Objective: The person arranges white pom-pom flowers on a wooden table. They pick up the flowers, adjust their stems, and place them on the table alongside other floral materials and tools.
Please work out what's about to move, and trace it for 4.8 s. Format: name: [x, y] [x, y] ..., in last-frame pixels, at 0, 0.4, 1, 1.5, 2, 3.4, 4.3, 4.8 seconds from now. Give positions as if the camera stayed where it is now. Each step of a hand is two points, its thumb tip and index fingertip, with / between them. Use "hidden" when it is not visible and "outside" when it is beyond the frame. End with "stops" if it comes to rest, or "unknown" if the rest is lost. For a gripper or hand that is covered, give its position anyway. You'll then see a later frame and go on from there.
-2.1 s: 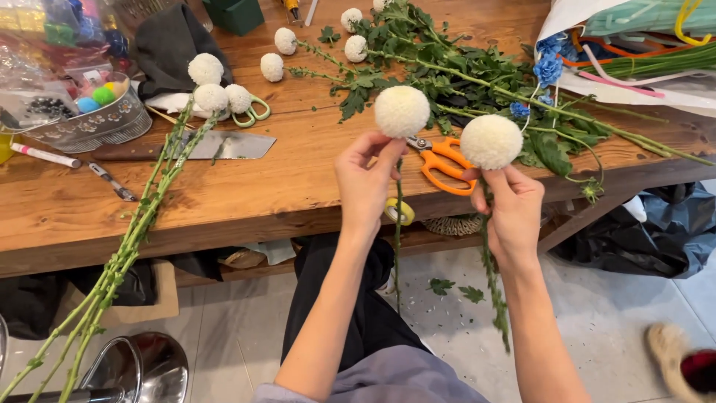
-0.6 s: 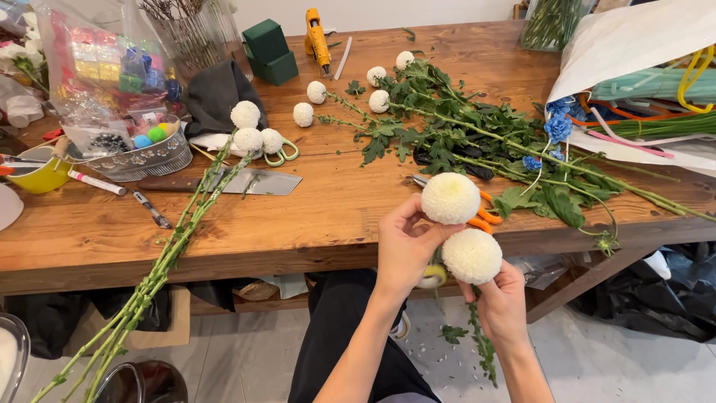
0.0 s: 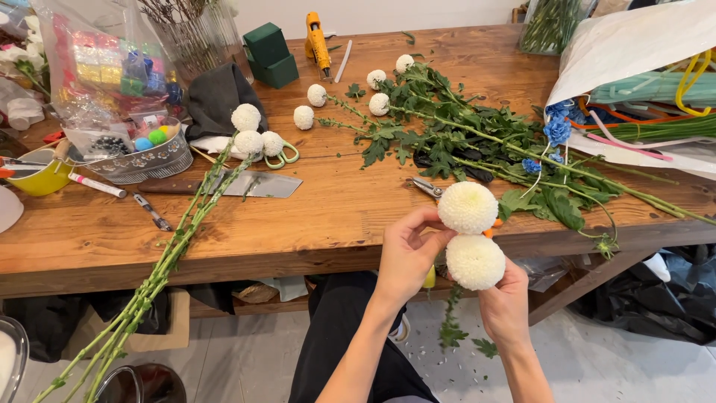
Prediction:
white pom-pom flower with bare stem: [468, 208] [465, 219] [468, 233] [466, 225] [465, 209] [449, 217] [406, 190] [405, 174]
white pom-pom flower with leafy stem: [475, 261] [480, 270] [483, 281] [480, 265] [479, 249] [472, 251] [422, 217] [423, 201]
yellow tape roll: [430, 276] [445, 275] [440, 281] [441, 276] [438, 286] [438, 308] [400, 283] [407, 269]
left hand: [454, 231]/[455, 220] [460, 240]/[466, 223] [469, 245]/[471, 236] [463, 245]/[469, 233] [461, 238]/[465, 225] [438, 242]/[444, 199] [401, 184]/[411, 162] [419, 189]/[417, 160]
right hand: [463, 267]/[464, 253] [465, 279]/[459, 263] [478, 285]/[476, 285] [462, 266]/[459, 256] [467, 250]/[466, 232] [460, 252]/[453, 280] [417, 222]/[410, 251] [419, 208]/[410, 224]

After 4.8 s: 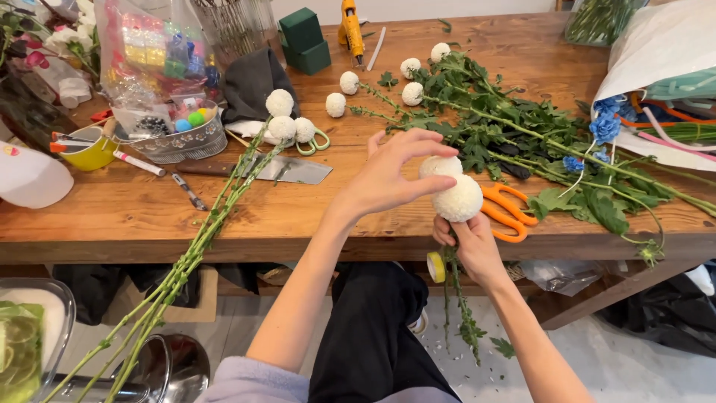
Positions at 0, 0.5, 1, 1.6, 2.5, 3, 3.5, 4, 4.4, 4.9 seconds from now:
white pom-pom flower with bare stem: [441, 170] [434, 177] [424, 179] [442, 226] [463, 260] [463, 256] [393, 170] [409, 150] [419, 148] [476, 184]
white pom-pom flower with leafy stem: [458, 198] [446, 206] [443, 210] [454, 271] [474, 305] [500, 286] [530, 244] [545, 219] [527, 232] [493, 243]
yellow tape roll: [436, 266] [425, 267] [418, 263] [421, 283] [435, 305] [443, 318] [408, 276] [428, 279] [441, 263] [450, 274]
left hand: [457, 187]/[455, 157] [448, 223]/[446, 159] [410, 195]/[416, 175] [438, 245]/[448, 232] [449, 267]/[457, 274] [465, 275]/[468, 267] [410, 201]/[421, 195] [423, 186]/[432, 177] [429, 185]/[431, 175] [472, 206]/[468, 195]
right hand: [453, 205]/[443, 221] [443, 210]/[436, 208] [432, 215]/[424, 208] [443, 271]/[443, 252] [469, 298]/[465, 280] [475, 295]/[460, 275] [510, 259]/[502, 251] [522, 241]/[516, 222] [510, 251]/[511, 235] [482, 251]/[485, 238]

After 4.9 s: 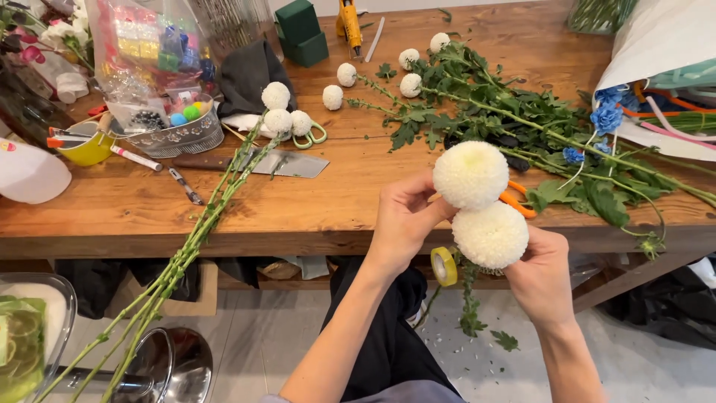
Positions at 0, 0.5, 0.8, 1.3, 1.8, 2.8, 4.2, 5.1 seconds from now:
white pom-pom flower with bare stem: [471, 175] [460, 185] [475, 194] [477, 190] [486, 182] [550, 141] [579, 122] [567, 172]
white pom-pom flower with leafy stem: [490, 234] [488, 246] [489, 245] [486, 236] [505, 222] [538, 188] [578, 174] [565, 231]
yellow tape roll: [444, 265] [441, 260] [442, 264] [443, 270] [454, 266] [479, 246] [474, 240] [533, 284]
left hand: [467, 197]/[463, 186] [457, 199]/[458, 186] [469, 212]/[471, 192] [474, 208]/[477, 192] [486, 204]/[483, 198] [451, 214]/[455, 207] [502, 246]/[467, 253] [500, 211]/[503, 187]
right hand: [479, 243]/[482, 230] [473, 250]/[474, 241] [474, 245]/[475, 236] [473, 240]/[471, 230] [481, 229]/[481, 212] [516, 200]/[511, 196] [544, 185]/[532, 193] [518, 226]/[509, 226]

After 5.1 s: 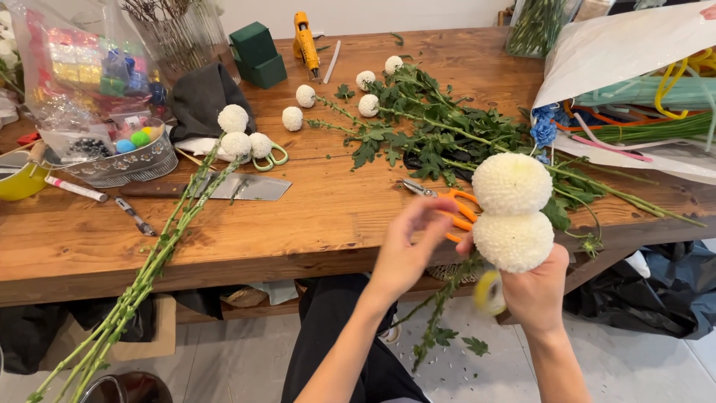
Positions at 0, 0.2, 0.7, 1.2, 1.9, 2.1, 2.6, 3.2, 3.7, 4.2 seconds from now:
white pom-pom flower with bare stem: [511, 185] [510, 187] [576, 178] [500, 207] [456, 239] [455, 232] [443, 228] [438, 225] [408, 199] [405, 193]
white pom-pom flower with leafy stem: [514, 240] [510, 245] [557, 235] [492, 242] [440, 266] [447, 261] [440, 258] [429, 253] [405, 231] [402, 226]
yellow tape roll: [490, 292] [461, 299] [485, 263] [482, 274] [440, 294] [437, 292] [431, 287] [423, 282] [384, 270] [379, 253]
bunch of long-stemmed white pom-pom flowers: [160, 255] [160, 255] [160, 255] [160, 255] [160, 255] [160, 255] [160, 255] [160, 255] [149, 265] [163, 269]
left hand: [455, 224]/[456, 201] [478, 219]/[474, 147] [549, 192]/[563, 139] [478, 281]/[475, 252] [429, 286]/[432, 292] [441, 284]/[438, 274] [413, 263]/[424, 226] [405, 263]/[401, 222] [220, 181]/[212, 172] [226, 201]/[230, 194]
right hand: [472, 238]/[464, 238] [492, 244]/[497, 260] [538, 232]/[541, 242] [485, 243]/[484, 244] [441, 262]/[443, 250] [440, 261]/[440, 253] [430, 259]/[430, 252] [421, 257]/[419, 252] [398, 236]/[390, 246] [394, 230]/[384, 237]

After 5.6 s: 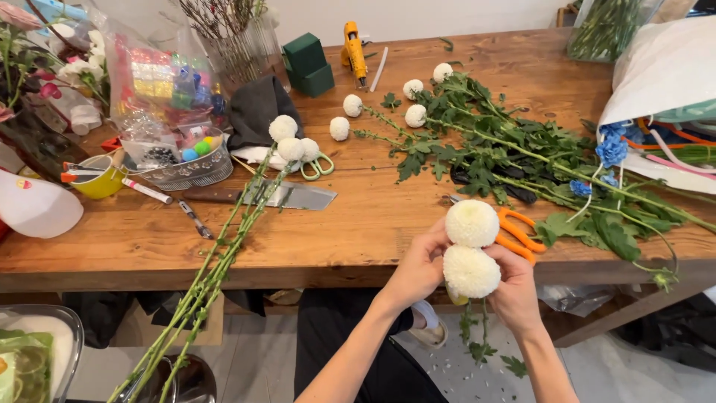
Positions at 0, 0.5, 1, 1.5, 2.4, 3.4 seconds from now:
white pom-pom flower with bare stem: [472, 224] [426, 202] [422, 174] [406, 172] [249, 161] [304, 134]
white pom-pom flower with leafy stem: [471, 271] [530, 265] [537, 266] [505, 278] [345, 121] [350, 138]
yellow tape roll: [458, 297] [467, 284] [440, 259] [435, 259] [322, 209] [361, 190]
orange-handled scissors: [509, 231] [509, 231] [509, 231] [509, 231] [509, 231] [491, 217]
left hand: [473, 253]/[485, 232] [450, 223]/[459, 222] [438, 200]/[444, 201] [426, 198]/[431, 199] [281, 167]/[283, 164] [330, 139]/[333, 139]
right hand: [469, 270]/[474, 259] [508, 273]/[495, 262] [525, 273]/[523, 272] [512, 283]/[518, 279] [356, 118]/[356, 120] [487, 225]/[486, 206]

